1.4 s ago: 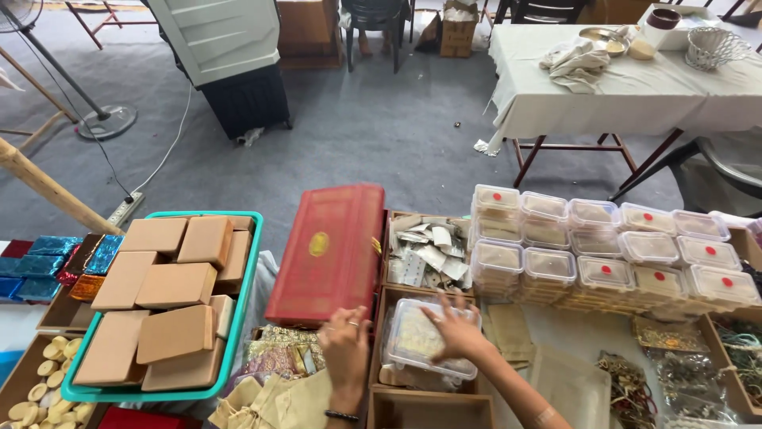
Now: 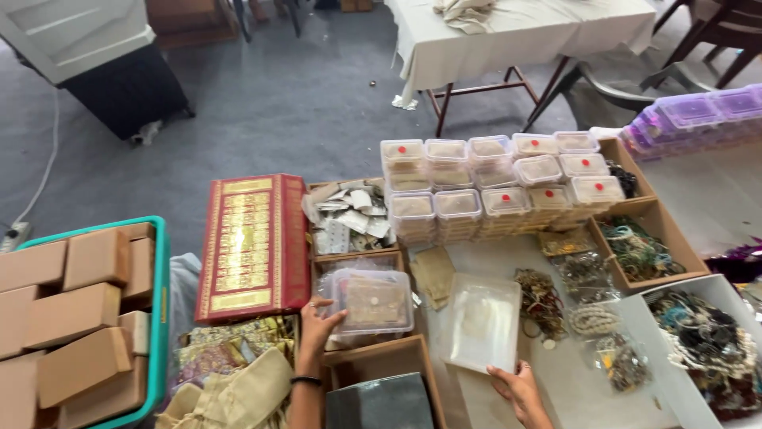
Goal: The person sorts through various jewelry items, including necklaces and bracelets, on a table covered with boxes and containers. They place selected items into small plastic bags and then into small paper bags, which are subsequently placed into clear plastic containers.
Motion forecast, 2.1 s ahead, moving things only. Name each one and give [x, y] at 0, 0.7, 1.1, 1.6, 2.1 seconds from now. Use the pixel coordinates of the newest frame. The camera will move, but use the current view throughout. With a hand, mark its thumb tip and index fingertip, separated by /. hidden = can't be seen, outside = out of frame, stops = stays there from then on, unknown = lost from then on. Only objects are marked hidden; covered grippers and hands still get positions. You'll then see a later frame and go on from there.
clear plastic container with clip lid: [373, 300] [376, 308] [287, 316] [250, 276] [245, 273]
frosted white plastic container: [483, 323] [310, 206] [243, 201] stops
open cardboard box with dark contents: [379, 391] [379, 391] [379, 391] [379, 391] [381, 417]
left hand: [345, 312]/[331, 303] [360, 308]/[327, 287] [243, 319]/[229, 303] [247, 276]/[232, 268] outside/[318, 425]
right hand: [491, 366]/[509, 359] [361, 176]/[365, 178] [315, 212]/[320, 203] [459, 397]/[463, 379] outside/[443, 422]

